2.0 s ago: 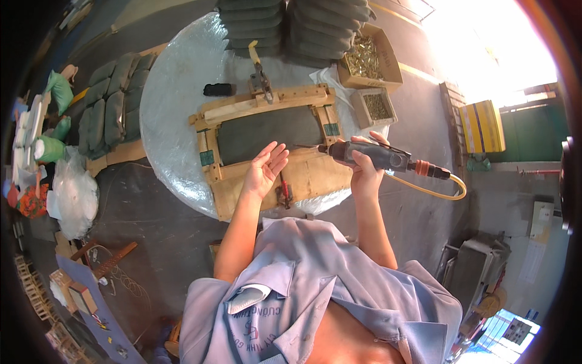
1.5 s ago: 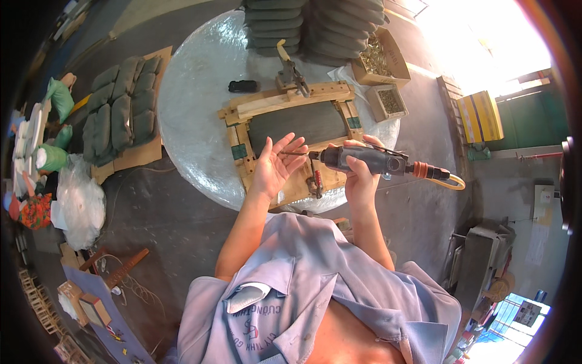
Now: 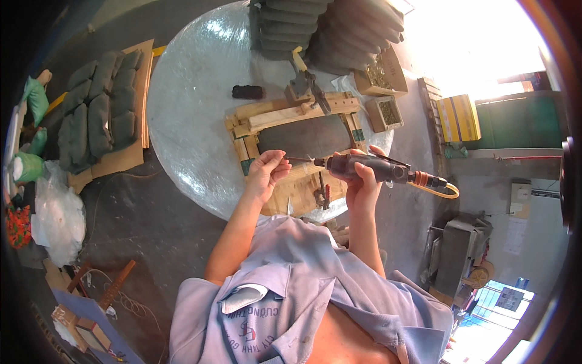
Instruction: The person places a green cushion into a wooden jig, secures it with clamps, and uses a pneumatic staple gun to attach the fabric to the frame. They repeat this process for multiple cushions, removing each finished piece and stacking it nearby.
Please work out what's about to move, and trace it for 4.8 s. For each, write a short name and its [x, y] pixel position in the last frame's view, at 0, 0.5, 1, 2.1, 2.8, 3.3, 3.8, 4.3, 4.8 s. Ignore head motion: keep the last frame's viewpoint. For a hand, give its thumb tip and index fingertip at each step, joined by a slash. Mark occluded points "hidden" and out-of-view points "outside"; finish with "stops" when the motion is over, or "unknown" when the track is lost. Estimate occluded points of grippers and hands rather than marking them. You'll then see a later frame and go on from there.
pneumatic driver with yellow hose: [371, 169] [361, 158] [358, 157] [324, 139] [310, 137] [297, 126] [281, 115] [342, 184] [347, 186]
left hand: [277, 154]/[282, 153] [268, 155]/[272, 156] [263, 156]/[266, 160] [262, 162]/[259, 143] [261, 160]/[260, 142] [260, 158]/[260, 149] [247, 160]/[250, 154] [227, 154]/[246, 142] [237, 157]/[253, 145]
right hand: [358, 165]/[370, 146] [345, 155]/[356, 136] [342, 155]/[352, 134] [293, 140]/[310, 120] [282, 138]/[297, 119] [272, 132]/[281, 111] [263, 130]/[267, 113] [312, 186]/[330, 156] [319, 187]/[337, 158]

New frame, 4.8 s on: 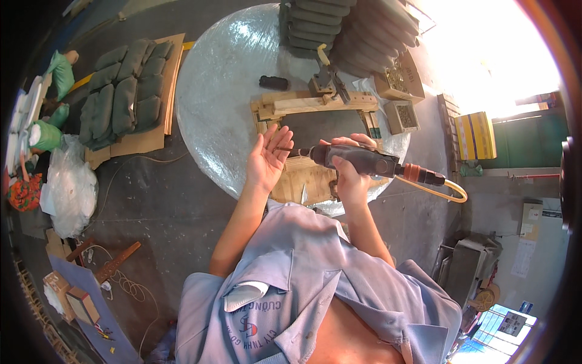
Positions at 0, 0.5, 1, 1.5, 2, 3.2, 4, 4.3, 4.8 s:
pneumatic driver with yellow hose: [362, 161] [376, 159] [351, 159] [323, 167] [316, 175] [306, 113] [306, 117] [290, 116] [339, 122]
left hand: [259, 134]/[275, 126] [268, 140]/[283, 137] [262, 153]/[269, 148] [243, 174]/[244, 170] [243, 174]/[238, 168] [285, 135]/[260, 129] stops
right hand: [335, 159]/[353, 135] [352, 156]/[369, 133] [354, 146]/[358, 121] [323, 142]/[324, 117] [315, 149]/[317, 121] [304, 112]/[316, 92] [301, 120]/[310, 104] [289, 120]/[295, 103] [317, 127]/[331, 106]

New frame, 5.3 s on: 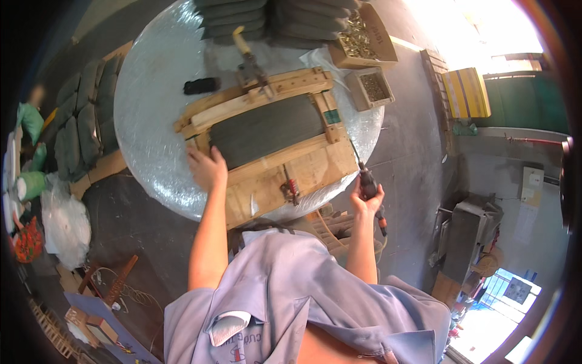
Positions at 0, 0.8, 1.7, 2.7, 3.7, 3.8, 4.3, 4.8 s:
pneumatic driver with yellow hose: [369, 187] hidden hidden [349, 112] [349, 112] [349, 112] [349, 112] hidden
green cushion: [266, 130] [266, 130] [266, 130] [266, 130] [263, 122] [261, 120] [275, 126] [280, 121]
wooden jig bar: [257, 99] [257, 99] [257, 99] [251, 97] [158, 151] [158, 147] [164, 138] [154, 137]
red-handled toggle clamp: [291, 188] [291, 188] [291, 188] [290, 197] stops
left hand: [212, 149]/[186, 148] [210, 151]/[191, 149] [213, 145]/[190, 146] [234, 126]/[214, 103] [173, 165]/[173, 173] [166, 155]/[172, 161] [176, 151]/[181, 163] [179, 149]/[164, 151]
right hand: [379, 183]/[372, 175] [328, 74]/[321, 71] [267, 27]/[262, 29] [303, 223]/[303, 224] [272, 166]/[274, 161] [275, 160]/[282, 152] [312, 117]/[313, 126] [329, 119]/[336, 125]

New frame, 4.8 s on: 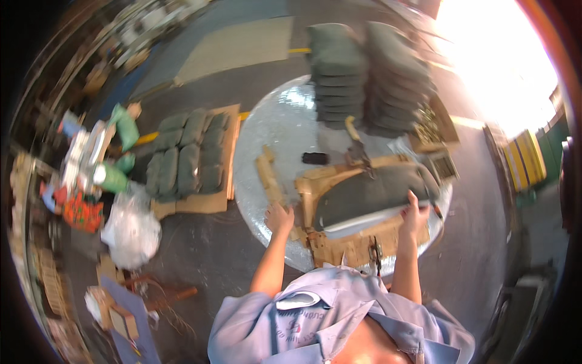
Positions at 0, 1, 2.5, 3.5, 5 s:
green cushion: [375, 194] [465, 198] [486, 117] [388, 53] [322, 35]
wooden jig bar: [275, 189] [263, 196] stops
left hand: [292, 204]/[277, 204] [466, 216]/[463, 199] [473, 100]/[470, 103] [384, 58]/[381, 63] [360, 60]/[360, 73]
right hand: [410, 191]/[415, 196] [476, 235]/[467, 221] [503, 123]/[501, 123] [404, 40]/[401, 44] [320, 20]/[322, 32]

